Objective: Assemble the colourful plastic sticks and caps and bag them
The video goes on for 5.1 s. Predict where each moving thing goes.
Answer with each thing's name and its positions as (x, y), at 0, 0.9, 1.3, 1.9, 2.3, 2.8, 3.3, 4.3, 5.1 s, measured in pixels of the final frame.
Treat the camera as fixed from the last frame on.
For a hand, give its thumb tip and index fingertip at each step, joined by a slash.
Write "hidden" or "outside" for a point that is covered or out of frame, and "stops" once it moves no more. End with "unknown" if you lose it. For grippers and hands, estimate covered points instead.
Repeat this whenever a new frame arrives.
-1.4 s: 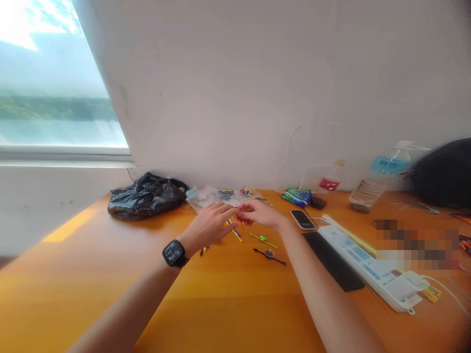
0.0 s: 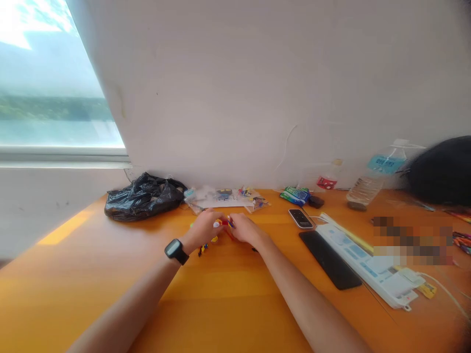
red plastic stick: (230, 226) (241, 228) stops
green plastic stick: (259, 243) (259, 243) (264, 229) (228, 203) (229, 219) (230, 215) (239, 221) (245, 227) (245, 227)
green plastic cap: (261, 238) (261, 238) (249, 227) (226, 206) (226, 214) (226, 224) (226, 232) stops
black plastic stick: (266, 255) (266, 255) (266, 255) (266, 255) (266, 255) (266, 255) (266, 255) (266, 255) (230, 203)
black plastic cap: (267, 254) (267, 254) (267, 254) (267, 254) (267, 254) (267, 254) (267, 254) (267, 254) (229, 205)
left hand: (223, 225)/(226, 225) (222, 227)/(224, 231) (223, 222)/(229, 217) (228, 207)/(229, 205) (228, 217)/(231, 218) (223, 225)/(223, 227) (225, 234)/(225, 240) (223, 233)/(234, 233) (232, 209)/(235, 204)
right hand: (230, 230)/(231, 230) (248, 224)/(247, 223) (263, 227)/(259, 225) (227, 201)/(228, 205) (228, 215)/(226, 214) (230, 216)/(230, 220) (238, 220)/(237, 219) (255, 249)/(257, 236) (232, 204)/(233, 201)

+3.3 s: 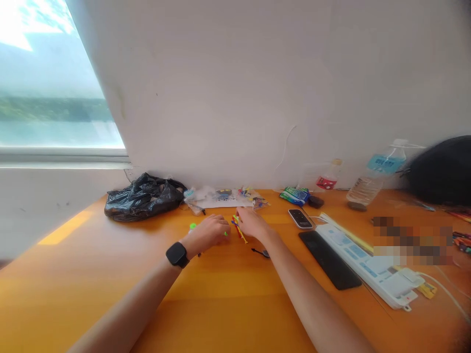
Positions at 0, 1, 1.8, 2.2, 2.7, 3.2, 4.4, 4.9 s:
red plastic stick: (240, 228) (240, 228) (240, 228) (240, 228) (240, 228) (240, 228) (228, 239) hidden
green plastic stick: (238, 221) (244, 227) (244, 227) (244, 227) (244, 227) (244, 227) (229, 238) (227, 238)
black plastic stick: (263, 253) (263, 253) (229, 203) (226, 210) (228, 213) (242, 221) (226, 242) (223, 241)
black plastic cap: (266, 253) (266, 253) (229, 205) (223, 206) (226, 211) (228, 242) (220, 239) (220, 239)
yellow plastic stick: (242, 234) hidden hidden hidden hidden hidden (229, 241) (228, 242)
blue plastic stick: (244, 229) (244, 229) (244, 229) (244, 229) (244, 229) (244, 229) (230, 240) hidden
left hand: (224, 234)/(225, 240) (222, 233)/(233, 233) (231, 209)/(235, 204) (225, 211)/(222, 201) (226, 216)/(232, 213) (229, 245)/(231, 248) (221, 221)/(223, 219) (213, 221)/(214, 216)
right hand: (238, 220)/(237, 219) (254, 249)/(257, 236) (232, 204)/(233, 201) (225, 204)/(223, 197) (226, 211)/(226, 206) (237, 223)/(244, 226) (227, 233)/(222, 231) (219, 226)/(220, 226)

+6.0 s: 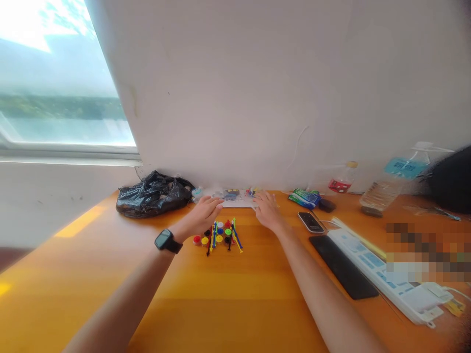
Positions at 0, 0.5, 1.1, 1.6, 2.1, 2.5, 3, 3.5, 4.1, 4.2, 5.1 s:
small clear plastic bag: (254, 194) (259, 197) (259, 214) (269, 224) (261, 198) (218, 190) hidden hidden hidden hidden hidden
black plastic stick: hidden hidden hidden hidden (267, 239) (267, 239) (267, 239) (273, 237) (258, 199) (257, 199) (255, 213)
black plastic cap: hidden hidden hidden hidden (264, 237) (264, 237) (264, 237) (270, 237) (256, 199) (255, 199) (251, 204)
left hand: (223, 206)/(227, 206) (231, 208)/(232, 199) (252, 217)/(248, 217) (263, 210)/(251, 217) (252, 183)/(252, 179) (225, 202)/(220, 195) (252, 235)/(250, 230) (264, 237)/(262, 239) (261, 204)/(257, 193) (262, 205)/(257, 196) (252, 211)/(253, 211)
right hand: (259, 207)/(251, 205) (267, 183)/(264, 182) (266, 222)/(271, 216) (278, 236)/(282, 234) (272, 232)/(263, 221) (259, 231)/(260, 222) (267, 227)/(269, 225) (272, 229)/(272, 226) (254, 197)/(253, 198) (253, 196)/(252, 196) (251, 209)/(250, 209)

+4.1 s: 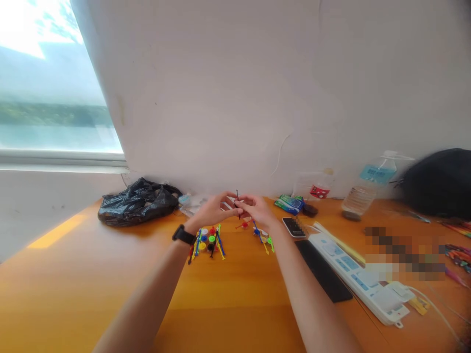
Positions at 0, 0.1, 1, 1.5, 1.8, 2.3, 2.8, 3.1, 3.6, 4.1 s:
black plastic stick: (238, 204) (237, 204) (236, 218) (248, 242) stops
black plastic cap: (237, 204) (235, 204) (232, 209) (227, 223) (225, 230) stops
red plastic stick: (244, 226) (244, 226) (244, 226) (244, 226) (242, 223) (236, 208) (238, 217) (238, 218) (242, 222) (249, 235)
red plastic cap: (245, 226) (245, 226) hidden hidden (245, 222) (236, 206) (237, 214) (236, 213) (234, 224) (232, 231)
left hand: (241, 209)/(238, 199) (242, 209)/(238, 202) (233, 216)/(234, 216) (226, 233)/(229, 232) (227, 229)/(229, 227) (236, 211)/(237, 209) (236, 217)/(239, 216) (235, 219)/(236, 220) (235, 229)/(236, 230) (226, 236)/(232, 231)
right hand: (235, 202)/(235, 203) (234, 201)/(234, 201) (233, 214)/(233, 214) (247, 241)/(244, 236) (248, 226)/(244, 225) (236, 209)/(236, 210) (235, 212)/(236, 211) (235, 217)/(234, 214) (245, 232)/(244, 227) (253, 233)/(251, 228)

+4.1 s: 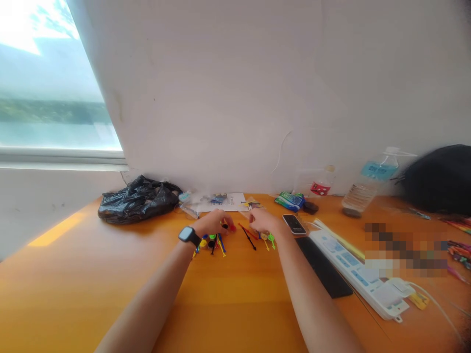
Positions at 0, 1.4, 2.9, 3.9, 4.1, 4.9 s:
yellow plastic stick: (266, 243) (266, 243) (239, 198) (249, 237) stops
yellow plastic cap: (264, 236) hidden (238, 198) (232, 236) stops
white plastic stick: hidden hidden (266, 227) (266, 226) (266, 226) (255, 202)
white plastic cap: hidden hidden (267, 228) hidden hidden (255, 203)
left hand: (227, 234)/(233, 229) (228, 238)/(230, 234) (242, 199)/(238, 193) (235, 243)/(234, 240) (233, 240)/(234, 235) (245, 209)/(245, 200)
right hand: (254, 230)/(252, 226) (244, 229)/(244, 227) (239, 196)/(237, 196) (255, 229)/(255, 226) (266, 235)/(268, 228) (255, 203)/(255, 204)

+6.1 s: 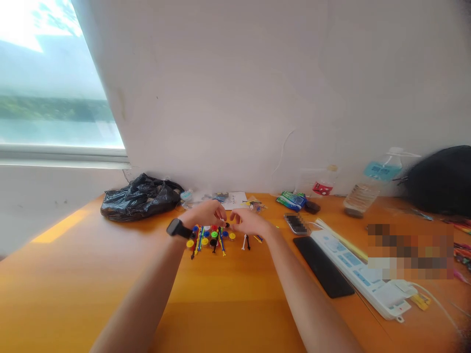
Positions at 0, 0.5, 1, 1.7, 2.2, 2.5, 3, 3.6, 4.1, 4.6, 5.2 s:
white plastic cap: (223, 221) (221, 224) hidden hidden (225, 239) (225, 240) (225, 240) (225, 240) (225, 240) (225, 240) hidden
green plastic stick: (275, 236) (275, 236) (275, 236) (275, 236) (275, 236) (275, 236) (277, 239) (247, 203) (245, 200) (246, 221) (249, 236)
green plastic cap: (274, 237) (274, 237) (274, 237) (274, 237) (274, 237) (274, 237) (275, 234) (261, 217) (243, 198) (235, 231) (234, 241)
left hand: (223, 225)/(222, 227) (219, 229)/(222, 227) (221, 236)/(224, 232) (222, 239)/(226, 235) (224, 249)/(229, 242) (223, 238)/(226, 233) (228, 236)/(231, 233) (246, 207)/(250, 198) (247, 205)/(243, 200) (232, 237)/(238, 235) (230, 249)/(235, 245)
right hand: (232, 229)/(231, 223) (226, 236)/(225, 234) (227, 233)/(228, 234) (232, 236)/(234, 236) (243, 229)/(241, 224) (261, 225)/(258, 220) (269, 239)/(269, 231) (244, 202)/(244, 200) (244, 198)/(245, 192) (248, 224)/(247, 218) (248, 227)/(250, 224)

